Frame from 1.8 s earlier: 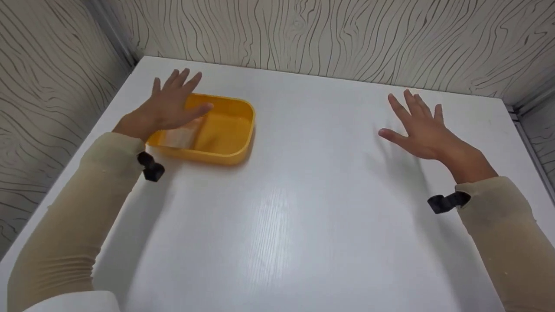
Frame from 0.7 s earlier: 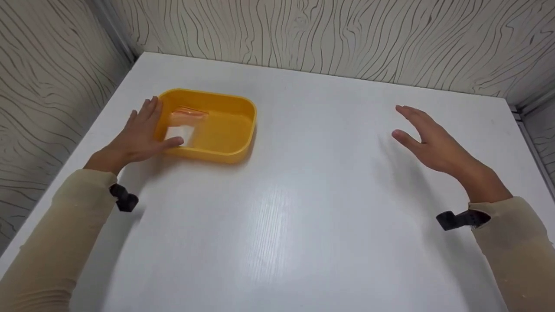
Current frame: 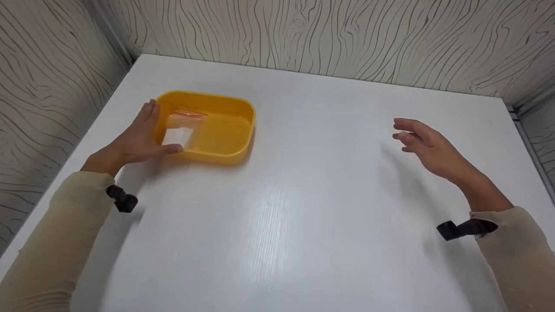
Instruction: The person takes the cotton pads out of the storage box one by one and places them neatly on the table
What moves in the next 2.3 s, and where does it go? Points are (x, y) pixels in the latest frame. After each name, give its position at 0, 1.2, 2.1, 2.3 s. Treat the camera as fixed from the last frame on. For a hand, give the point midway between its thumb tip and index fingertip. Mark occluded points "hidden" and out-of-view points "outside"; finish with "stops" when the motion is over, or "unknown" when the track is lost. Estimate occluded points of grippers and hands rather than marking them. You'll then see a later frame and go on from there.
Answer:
yellow plastic storage box: (205, 127) hidden (234, 142) (236, 144)
cotton pad in clear zip bag: (182, 129) hidden (208, 145) (210, 147)
right hand: (402, 136) (386, 143) (381, 132) (376, 127)

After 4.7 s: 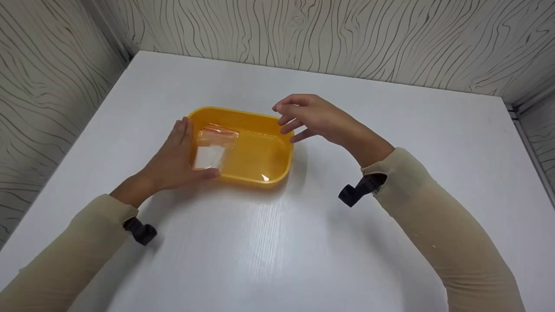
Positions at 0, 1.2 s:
right hand: (282, 118) (256, 114)

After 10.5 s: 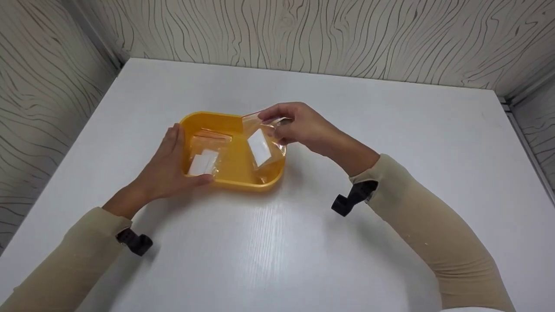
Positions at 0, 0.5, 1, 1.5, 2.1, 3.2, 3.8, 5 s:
cotton pad in clear zip bag: (262, 141) (280, 146) (294, 147) (312, 150) (331, 154) (362, 158) (379, 158) (405, 163)
right hand: (272, 135) (289, 141) (304, 142) (322, 146) (341, 152) (373, 157) (388, 157) (416, 162)

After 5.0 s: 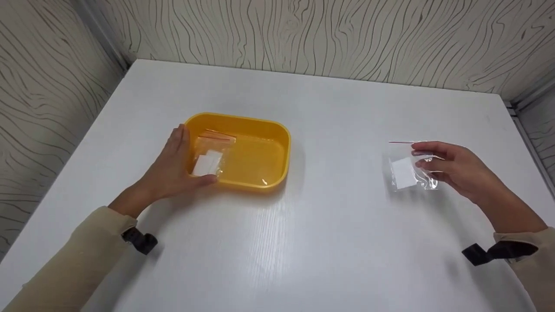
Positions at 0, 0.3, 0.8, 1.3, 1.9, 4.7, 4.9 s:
cotton pad in clear zip bag: (409, 166) (421, 167) (438, 166) (461, 169) (475, 174) (467, 180) (467, 180)
right hand: (421, 165) (432, 166) (450, 165) (475, 167) (490, 172) unknown

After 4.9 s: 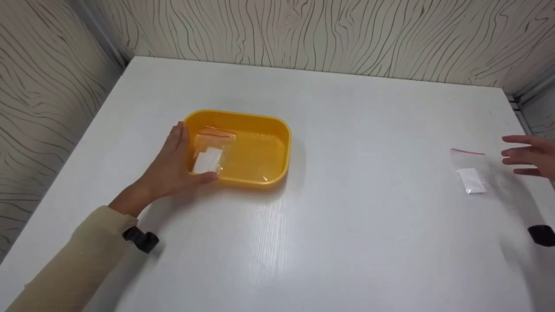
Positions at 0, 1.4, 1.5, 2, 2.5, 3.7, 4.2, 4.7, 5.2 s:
right hand: (511, 150) (481, 149) (479, 148) (465, 147) (452, 148) (420, 138) (408, 137) (392, 137) (380, 136)

